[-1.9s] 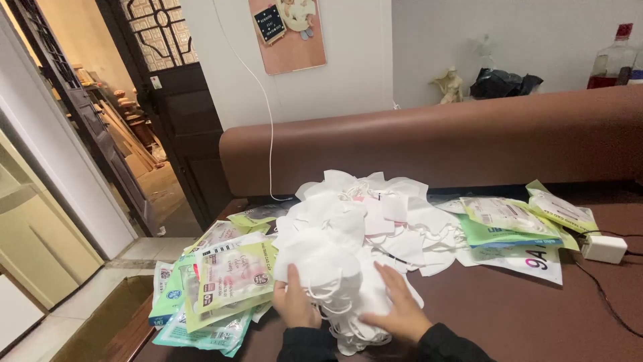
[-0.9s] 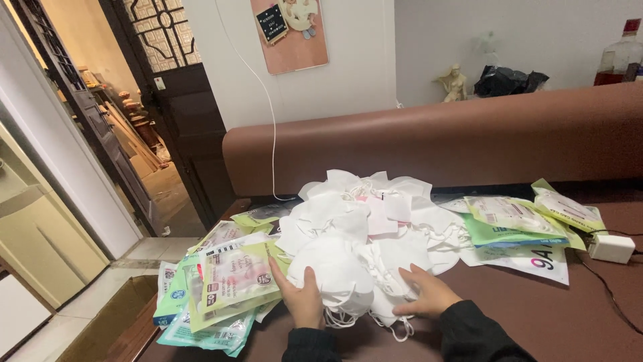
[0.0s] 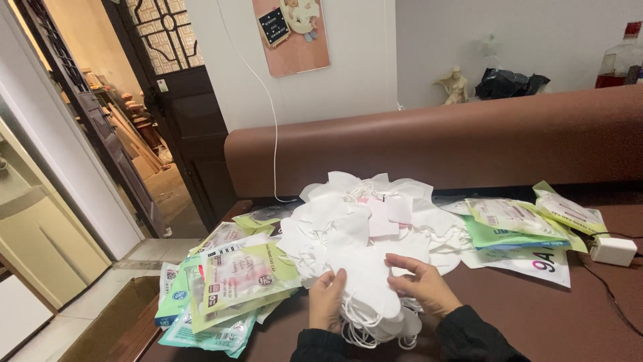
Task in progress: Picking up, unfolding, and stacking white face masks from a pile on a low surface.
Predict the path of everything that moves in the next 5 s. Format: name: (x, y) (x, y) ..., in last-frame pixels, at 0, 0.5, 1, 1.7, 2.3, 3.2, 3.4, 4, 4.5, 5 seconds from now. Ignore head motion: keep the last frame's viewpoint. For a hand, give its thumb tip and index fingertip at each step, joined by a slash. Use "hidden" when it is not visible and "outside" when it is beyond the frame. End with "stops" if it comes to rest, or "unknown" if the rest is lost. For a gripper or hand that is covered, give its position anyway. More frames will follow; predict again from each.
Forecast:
stack of white face masks: (364, 300) (331, 274) (322, 272) (343, 270) (336, 269) (353, 291) (350, 285) (351, 287) (349, 290) (350, 294)
white face mask: hidden (368, 332) (368, 332) (368, 332) (357, 327) (364, 276) hidden hidden hidden hidden
white face mask: hidden hidden hidden hidden hidden (403, 258) (403, 258) (402, 264) (369, 280) (356, 288)
left hand: (341, 274)/(341, 274) (308, 274)/(305, 271) (294, 277)/(294, 265) (319, 269)/(321, 266) (315, 275)/(316, 263) (329, 275)/(326, 271) (323, 277)/(323, 273) (324, 277)/(326, 275) (323, 277)/(324, 276) (325, 277)/(321, 277)
right hand: (391, 282)/(387, 258) (379, 350)/(378, 302) (392, 305)/(388, 301) (382, 279)/(374, 280) (370, 342)/(360, 313) (391, 291)/(386, 274) (394, 293)/(401, 268) (400, 294)/(398, 274) (386, 292)/(376, 266) (385, 325)/(360, 284)

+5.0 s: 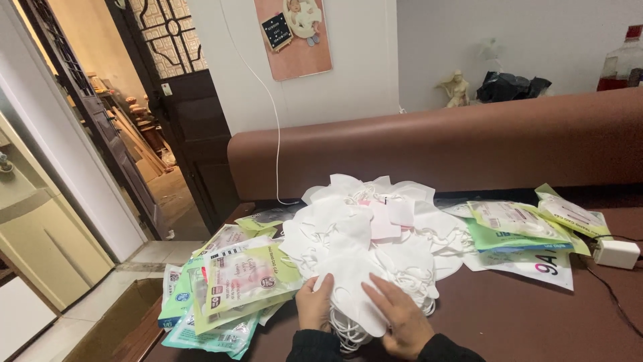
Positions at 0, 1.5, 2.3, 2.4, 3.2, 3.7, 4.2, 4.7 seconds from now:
stack of white face masks: (354, 296) (361, 296) (363, 301) (362, 300) (365, 306) stops
white face mask: hidden (408, 263) (399, 271) (406, 273) (415, 270) (414, 270) (409, 263) (376, 282)
left hand: (329, 278)/(324, 278) (331, 278)/(329, 278) (336, 281)/(330, 280) (335, 278)/(331, 278) (337, 289)/(347, 281) (339, 288)/(345, 278) (342, 279)/(344, 281) (349, 281)/(351, 286)
right hand: (389, 326)/(364, 285) (387, 293)/(381, 281) (440, 264)/(436, 257) (439, 255)/(435, 250) (423, 284)/(451, 267) (425, 290)/(455, 264) (429, 268)/(439, 247) (394, 283)/(392, 273)

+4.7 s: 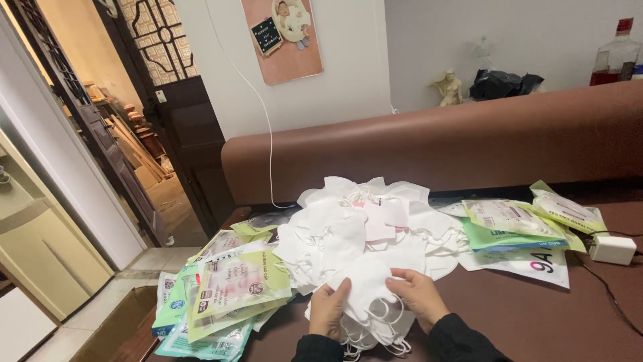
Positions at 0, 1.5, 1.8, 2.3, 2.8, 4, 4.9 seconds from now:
stack of white face masks: (364, 310) (360, 290) (363, 294) (363, 296) (363, 303) (358, 294) (351, 292)
white face mask: hidden hidden (408, 283) (413, 279) (375, 287) hidden hidden
white face mask: hidden hidden hidden hidden hidden (391, 273) (407, 283)
left hand: (345, 284)/(347, 289) (331, 270)/(345, 284) (336, 286)/(341, 284) (338, 294)/(318, 260) (348, 278)/(349, 296) (330, 281)/(336, 283) (331, 282)/(334, 281)
right hand: (389, 284)/(388, 274) (389, 275)/(386, 271) (409, 272)/(414, 262) (426, 280)/(432, 272) (383, 271)/(380, 276) (402, 254)/(400, 244) (424, 266)/(425, 261)

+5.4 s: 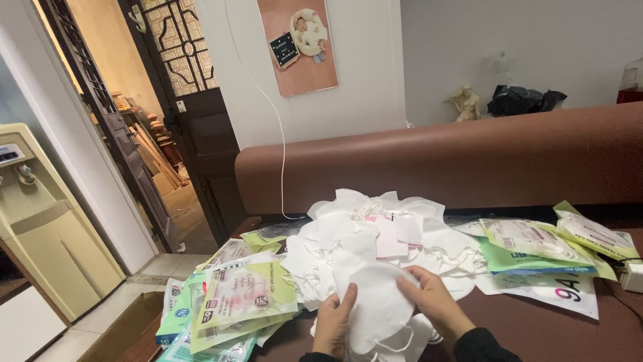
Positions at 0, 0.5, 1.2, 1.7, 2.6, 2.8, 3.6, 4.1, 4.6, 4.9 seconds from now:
stack of white face masks: (370, 322) (351, 305) (368, 322) (363, 312) (364, 308) (366, 310) (368, 320) (367, 318) (364, 309) (364, 310)
white face mask: hidden (407, 332) (378, 302) hidden hidden hidden hidden hidden hidden hidden
white face mask: hidden hidden hidden (408, 292) (415, 284) (418, 286) (367, 290) (377, 275) hidden hidden
left hand: (352, 286)/(356, 305) (326, 291)/(331, 291) (357, 294)/(358, 299) (344, 308)/(351, 300) (341, 295)/(341, 295) (341, 296)/(343, 294) (329, 286)/(350, 297) (337, 294)/(347, 297) (339, 297)/(342, 299) (342, 299)/(343, 299)
right hand: (399, 283)/(394, 277) (412, 328)/(414, 318) (395, 287)/(388, 287) (416, 302)/(416, 298) (410, 304)/(420, 285) (410, 315)/(429, 281) (391, 294)/(386, 285) (400, 278)/(396, 270) (420, 307)/(438, 286) (422, 309)/(443, 283)

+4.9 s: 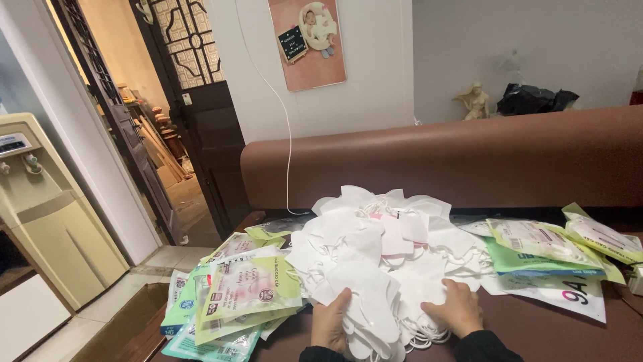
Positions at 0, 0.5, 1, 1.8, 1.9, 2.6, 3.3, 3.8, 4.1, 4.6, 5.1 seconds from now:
stack of white face masks: (367, 307) (362, 301) (371, 316) (374, 321) (374, 311) (367, 305) (368, 305) (368, 305) (366, 306) (374, 318) (377, 320)
white face mask: (422, 285) (426, 261) (368, 293) hidden hidden hidden hidden hidden hidden hidden hidden
white face mask: hidden hidden hidden hidden hidden (423, 276) (368, 295) hidden hidden hidden hidden
white face mask: hidden hidden hidden hidden hidden hidden (420, 289) (425, 286) (414, 268) (381, 285) (383, 287)
left hand: (345, 294)/(346, 295) (350, 289)/(316, 283) (365, 298)/(364, 291) (369, 304)/(370, 287) (356, 298)/(355, 281) (346, 306)/(348, 287) (353, 298)/(353, 283) (350, 298)/(354, 284) (349, 287)/(351, 286) (347, 281)/(367, 287) (352, 293)/(352, 275)
right hand: (424, 307)/(446, 282) (443, 265)/(437, 263) (390, 286)/(396, 276) (408, 273)/(399, 269) (418, 273)/(417, 268) (440, 276)/(443, 265) (428, 287)/(434, 283) (447, 279)/(449, 273) (439, 264)/(436, 256) (407, 277)/(403, 270) (407, 278)/(405, 271)

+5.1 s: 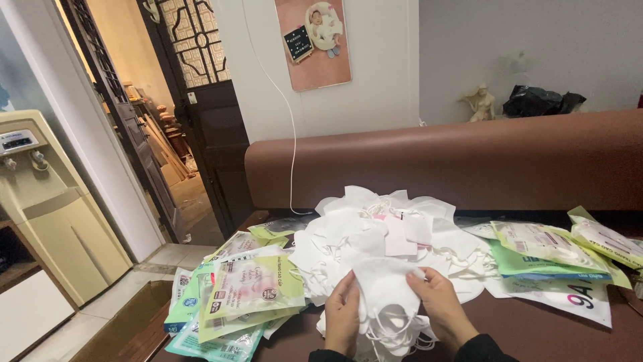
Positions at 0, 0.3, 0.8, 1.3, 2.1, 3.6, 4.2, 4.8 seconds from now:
stack of white face masks: (380, 320) (372, 304) (366, 301) (373, 314) (375, 308) (358, 297) (403, 320) (407, 337)
white face mask: (386, 287) (372, 292) hidden hidden hidden hidden hidden hidden
white face mask: hidden hidden (421, 283) (385, 272) hidden hidden hidden hidden
white face mask: hidden hidden hidden hidden (435, 262) (360, 278) hidden hidden
left hand: (355, 292)/(355, 274) (353, 294)/(337, 265) (344, 292)/(347, 279) (346, 275)/(350, 279) (350, 293)/(352, 279) (335, 294)/(339, 283) (372, 353)/(370, 305) outside/(388, 293)
right hand: (411, 278)/(409, 271) (412, 278)/(410, 275) (432, 300)/(439, 297) (406, 280)/(417, 274) (453, 272)/(451, 270) (415, 315)/(411, 269) (416, 344)/(414, 334) outside/(416, 324)

